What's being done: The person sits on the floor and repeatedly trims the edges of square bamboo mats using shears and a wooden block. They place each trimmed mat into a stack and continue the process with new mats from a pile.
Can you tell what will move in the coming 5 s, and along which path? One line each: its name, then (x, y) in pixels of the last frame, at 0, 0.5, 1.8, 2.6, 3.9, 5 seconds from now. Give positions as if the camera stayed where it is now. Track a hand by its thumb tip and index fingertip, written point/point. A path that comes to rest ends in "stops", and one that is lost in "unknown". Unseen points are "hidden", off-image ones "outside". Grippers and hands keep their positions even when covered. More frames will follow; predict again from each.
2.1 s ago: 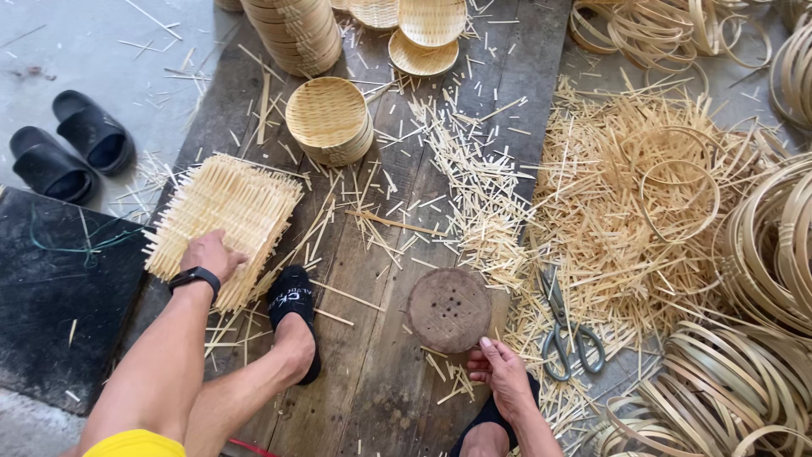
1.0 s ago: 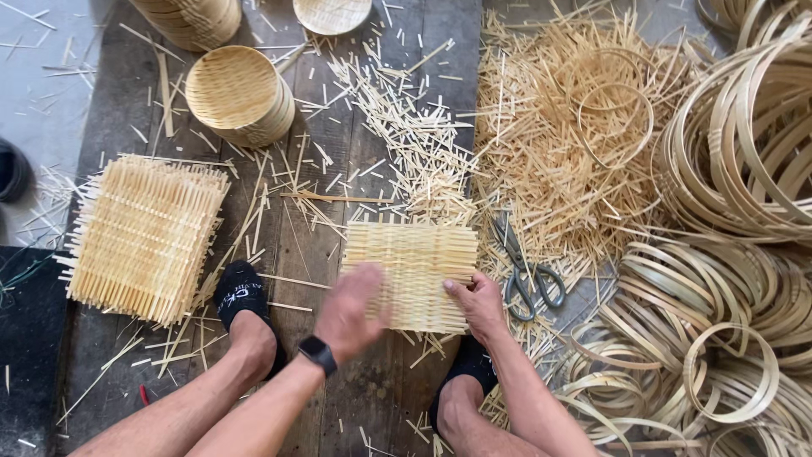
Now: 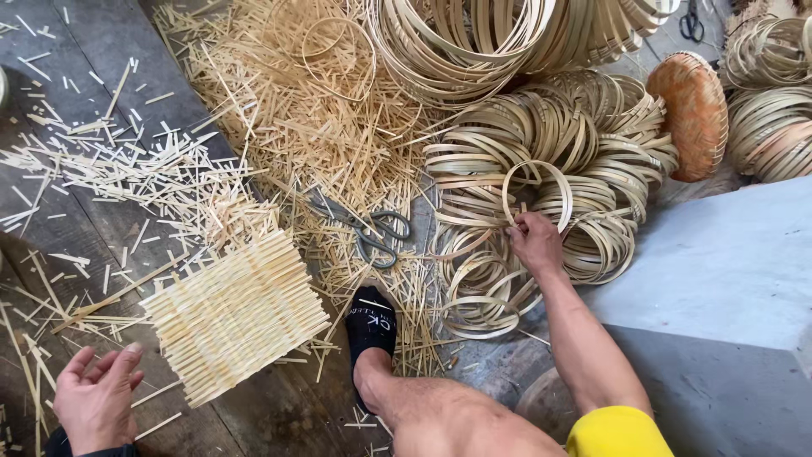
woven bamboo mat: (236, 315) (236, 315) (236, 315) (236, 315) (261, 310) (256, 313)
small bamboo hoop: (537, 197) (410, 260) (299, 385) (264, 362) (262, 309) (262, 319)
left hand: (134, 350)/(91, 352) (271, 326)/(254, 296) (177, 329)/(225, 357) (167, 332)/(153, 373) (211, 328)/(207, 325) (214, 317)/(202, 308)
right hand: (509, 228)/(519, 220) (437, 256)/(422, 232) (233, 356)/(222, 324) (264, 297)/(307, 321) (295, 284)/(295, 278) (275, 346)/(249, 283)

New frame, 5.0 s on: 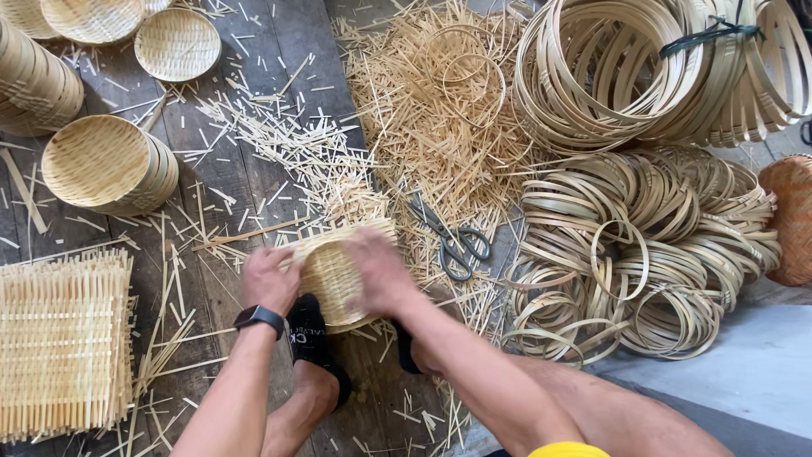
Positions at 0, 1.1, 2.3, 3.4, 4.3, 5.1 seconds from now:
round wooden block with handle: hidden hidden hidden (339, 264) (345, 270) (357, 281)
metal shears: (449, 239) (449, 239) (449, 239) (441, 260) (411, 272) (405, 263)
woven bamboo mat: (337, 275) (329, 265) (328, 270) (303, 255) (315, 258) (328, 261)
left hand: (300, 268)/(292, 257) (326, 250)/(325, 242) (325, 235)/(324, 237) (364, 282)/(332, 238) (370, 289)/(322, 253) (352, 305)/(364, 253)
right hand: (352, 308)/(345, 246) (323, 330)/(315, 287) (346, 217)/(346, 240) (438, 289)/(443, 276) (417, 287)/(435, 268) (416, 270)/(430, 256)

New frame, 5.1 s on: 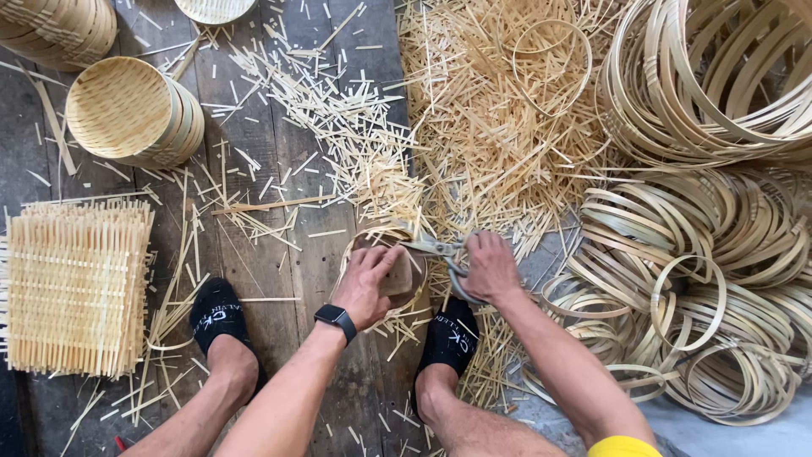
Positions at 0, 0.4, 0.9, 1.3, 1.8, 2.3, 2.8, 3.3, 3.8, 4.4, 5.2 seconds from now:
round wooden block with handle: (388, 269) (389, 261) (387, 273) (388, 267) (386, 272) (380, 272) (383, 272) (384, 274) (384, 274) (385, 279) (401, 288)
metal shears: (447, 254) (447, 249) (446, 251) (443, 250) (446, 256) (440, 256) (444, 266) (449, 266) (453, 262) (475, 236) (479, 242)
left hand: (380, 292)/(400, 242) (408, 296)/(397, 242) (383, 304)/(403, 251) (404, 286)/(362, 234) (379, 301)/(390, 243) (393, 301)/(374, 237) (411, 291)/(359, 244) (403, 295)/(362, 242) (401, 306)/(372, 241) (393, 287)/(354, 234) (392, 245)/(389, 241)
right hand: (457, 263)/(476, 251) (460, 265)/(482, 250) (467, 255)/(476, 255) (458, 268)/(474, 250) (465, 260)/(474, 258) (465, 262)/(468, 258) (455, 286)/(477, 269) (474, 273)/(477, 274) (474, 268)/(482, 270) (486, 265)/(505, 266) (428, 271)/(431, 265)

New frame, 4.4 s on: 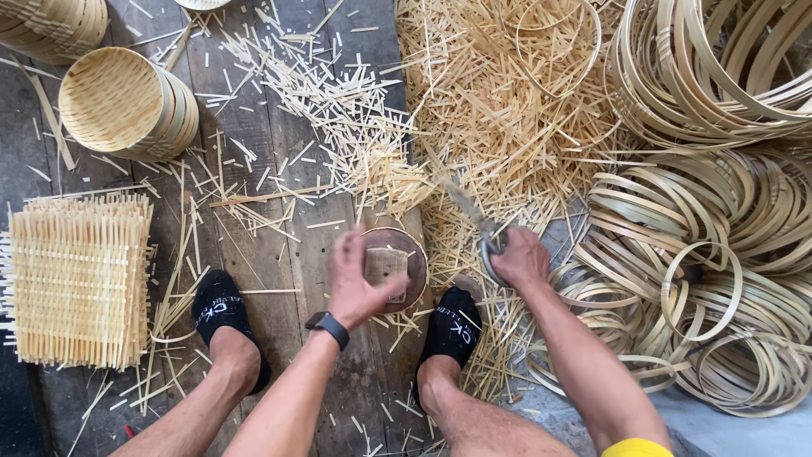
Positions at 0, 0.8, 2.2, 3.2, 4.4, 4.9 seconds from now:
round wooden block with handle: (387, 269) (408, 274) (393, 257) (429, 289) (400, 295) (332, 266)
woven bamboo mat: hidden hidden hidden (349, 265) (117, 84) (116, 74)
small bamboo hoop: hidden (404, 264) (394, 257) (349, 265) (117, 84) (116, 74)
left hand: (396, 276)/(355, 224) (395, 233)/(392, 229) (369, 274)/(375, 273) (308, 230)/(309, 233) (152, 137)/(118, 105) (323, 248)/(324, 233)
right hand: (492, 251)/(511, 252) (432, 259)/(435, 253) (421, 272)/(419, 273) (457, 289)/(443, 280) (446, 288)/(438, 261) (393, 250)/(394, 241)

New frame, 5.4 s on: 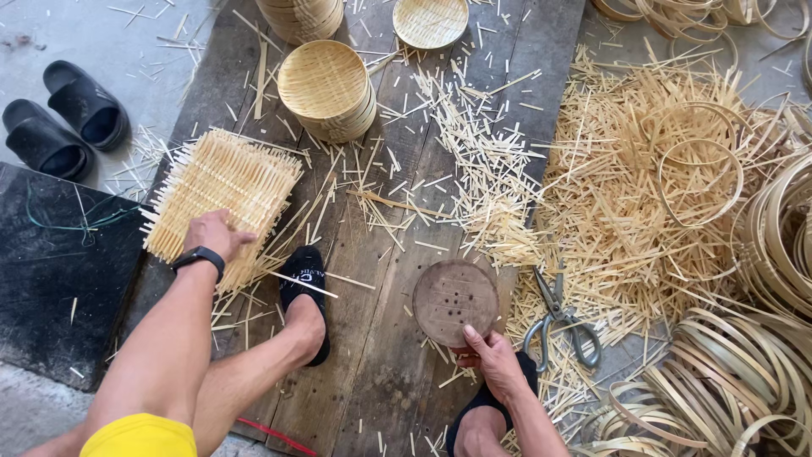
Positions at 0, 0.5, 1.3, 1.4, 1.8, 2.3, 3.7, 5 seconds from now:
round wooden block with handle: (455, 303) (457, 306) (474, 309) (474, 309) hidden hidden hidden hidden
woven bamboo mat: (225, 207) (226, 204) (386, 173) (443, 251) (460, 292) (453, 293) (479, 290) (479, 290)
small bamboo hoop: outside outside outside outside outside outside (526, 395) (476, 286)
left hand: (258, 237)/(227, 226) (237, 240)/(210, 223) (345, 231)/(355, 204) (409, 299)/(431, 276) (425, 291)/(408, 261) (420, 283)/(413, 272) (505, 251)/(491, 316) (442, 237)/(439, 242)
right hand: (469, 328)/(462, 334) (475, 334)/(464, 342) (536, 320)/(514, 307) (553, 317)/(512, 310) (493, 319)/(499, 308) (499, 314)/(507, 303) (524, 323)/(513, 302) (527, 288)/(529, 282)

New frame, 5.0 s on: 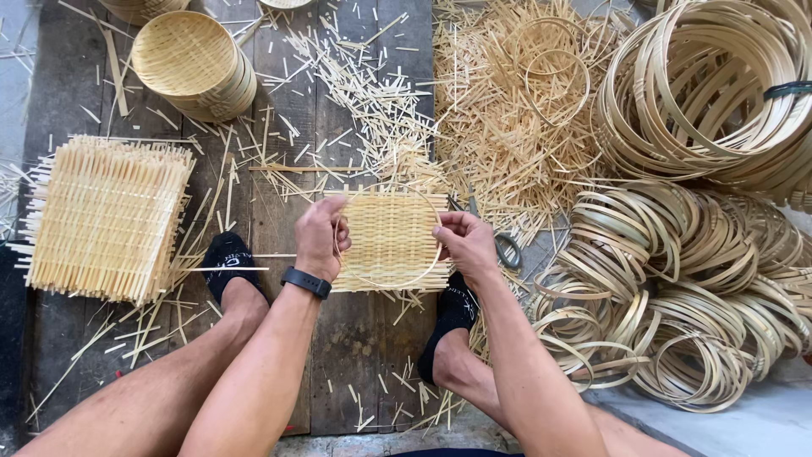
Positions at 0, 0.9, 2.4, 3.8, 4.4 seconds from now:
metal shears: (497, 244) (497, 244) (497, 244) (497, 244) (468, 248)
woven bamboo mat: (390, 240) (388, 237) (402, 212) (378, 219) (413, 192)
left hand: (339, 200)/(338, 206) (346, 239)/(339, 232) (385, 205)/(386, 201) (376, 279)/(386, 271) (409, 256)/(393, 204)
right hand: (433, 225)/(434, 219) (429, 231)/(432, 226) (366, 276)/(375, 221) (524, 257)/(526, 253) (482, 277)/(494, 260)

